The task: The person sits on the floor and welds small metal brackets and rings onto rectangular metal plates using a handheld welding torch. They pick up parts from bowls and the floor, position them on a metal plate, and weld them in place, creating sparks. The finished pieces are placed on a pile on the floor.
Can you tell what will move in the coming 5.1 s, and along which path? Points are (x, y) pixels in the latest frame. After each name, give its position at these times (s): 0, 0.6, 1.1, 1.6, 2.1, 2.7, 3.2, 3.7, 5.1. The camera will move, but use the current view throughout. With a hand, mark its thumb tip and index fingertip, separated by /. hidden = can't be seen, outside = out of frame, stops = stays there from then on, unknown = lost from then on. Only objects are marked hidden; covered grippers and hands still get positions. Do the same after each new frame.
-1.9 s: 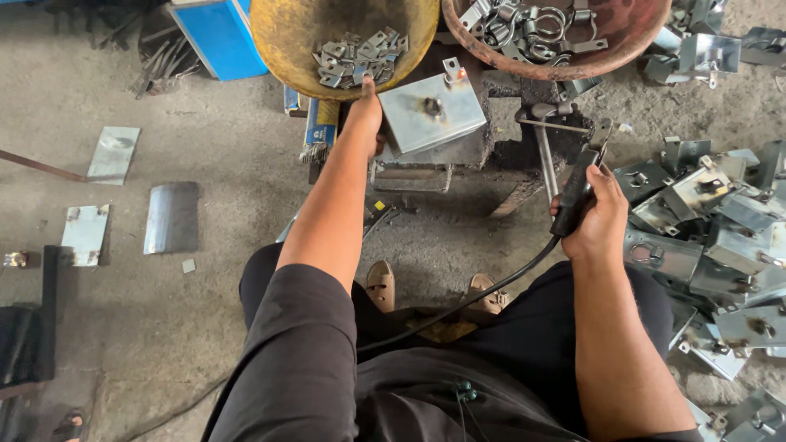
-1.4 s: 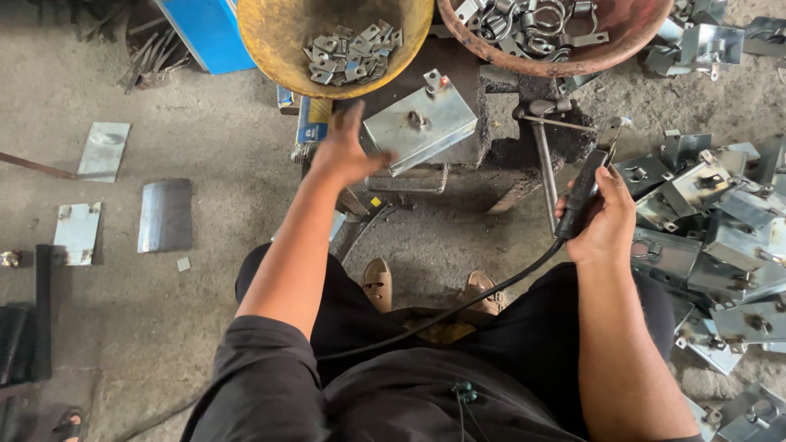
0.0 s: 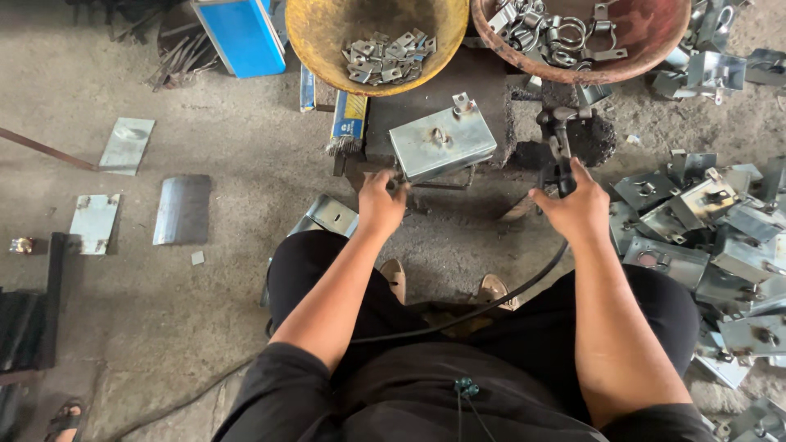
black welding electrode holder: (564, 169) (593, 184) (584, 177) (547, 189) (536, 195) (478, 216) (470, 217) (472, 217) (465, 215)
small metal bracket with hole: (397, 179) (399, 198) (425, 196) (405, 177) (402, 169) (396, 166) (390, 167) (391, 166) hidden
left hand: (407, 187)/(396, 172) (402, 202)/(401, 189) (427, 202)/(427, 204) (411, 181)/(417, 186) (405, 179)/(406, 183) (407, 176)/(411, 187) stops
right hand: (533, 195)/(579, 160) (626, 178)/(588, 176) (610, 179)/(573, 181) (536, 227)/(554, 173) (519, 239)/(549, 179) (450, 273)/(492, 210) (441, 268)/(486, 211) (443, 264)/(486, 211) (435, 258)/(472, 205)

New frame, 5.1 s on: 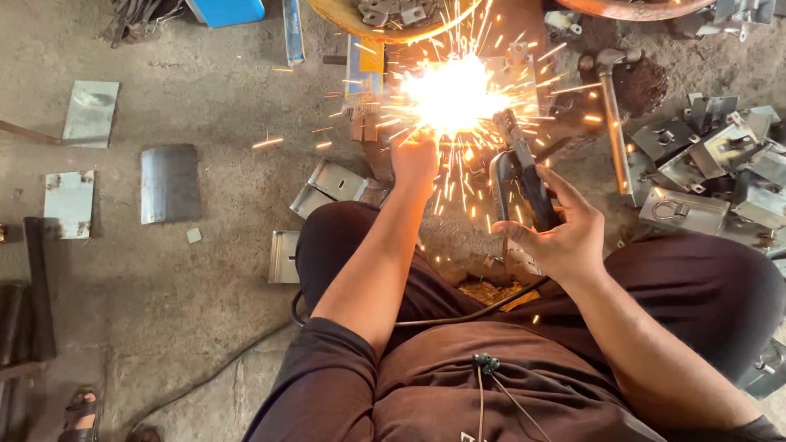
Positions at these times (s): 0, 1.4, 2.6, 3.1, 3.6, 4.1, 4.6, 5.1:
black welding electrode holder: (527, 178) (556, 169) (433, 205) (439, 205) (460, 195) stops
left hand: (432, 133)/(435, 144) (442, 126)/(441, 143) (495, 210)/(514, 187) (460, 174)/(468, 171) (515, 196)/(520, 197) (531, 217)/(528, 209) (529, 227)/(527, 219) (525, 215)/(521, 206)
right hand: (495, 228)/(532, 167) (559, 193)/(567, 147) (439, 248)/(439, 184) (441, 240)/(442, 178) (466, 221)/(475, 161) (475, 234)/(470, 182) (473, 228)/(475, 176) (475, 229)/(472, 184)

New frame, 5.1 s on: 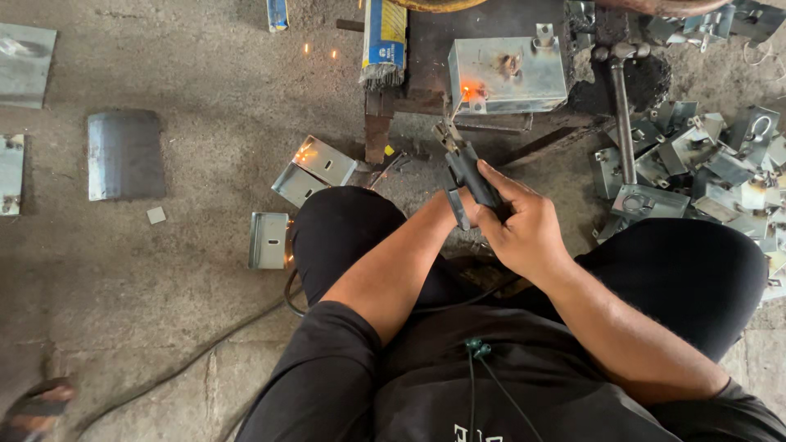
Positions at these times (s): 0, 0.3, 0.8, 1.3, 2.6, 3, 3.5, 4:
black welding electrode holder: (470, 177) (470, 176) (467, 185) (473, 179) (486, 170) (700, 160) (661, 274) (638, 360)
rectangular metal box plate: (508, 74) (508, 74) (508, 74) (508, 74) (508, 74) (508, 74) (530, 95) (657, 159)
small metal bracket with hole: (476, 103) (476, 103) (476, 103) (476, 103) (476, 103) (476, 103) (498, 98) (699, 119)
left hand: (509, 203)/(504, 195) (509, 200)/(503, 192) (509, 200)/(502, 192) (507, 199)/(501, 191) (488, 204)/(504, 183) (466, 152)/(460, 133) (422, 97)/(424, 109) (502, 118)/(496, 129)
right hand: (482, 209)/(482, 163) (481, 209)/(479, 163) (473, 216)/(472, 170) (479, 212)/(481, 163) (486, 197)/(499, 144) (715, 180)/(687, 166) (680, 289)/(652, 278) (660, 360)/(638, 371)

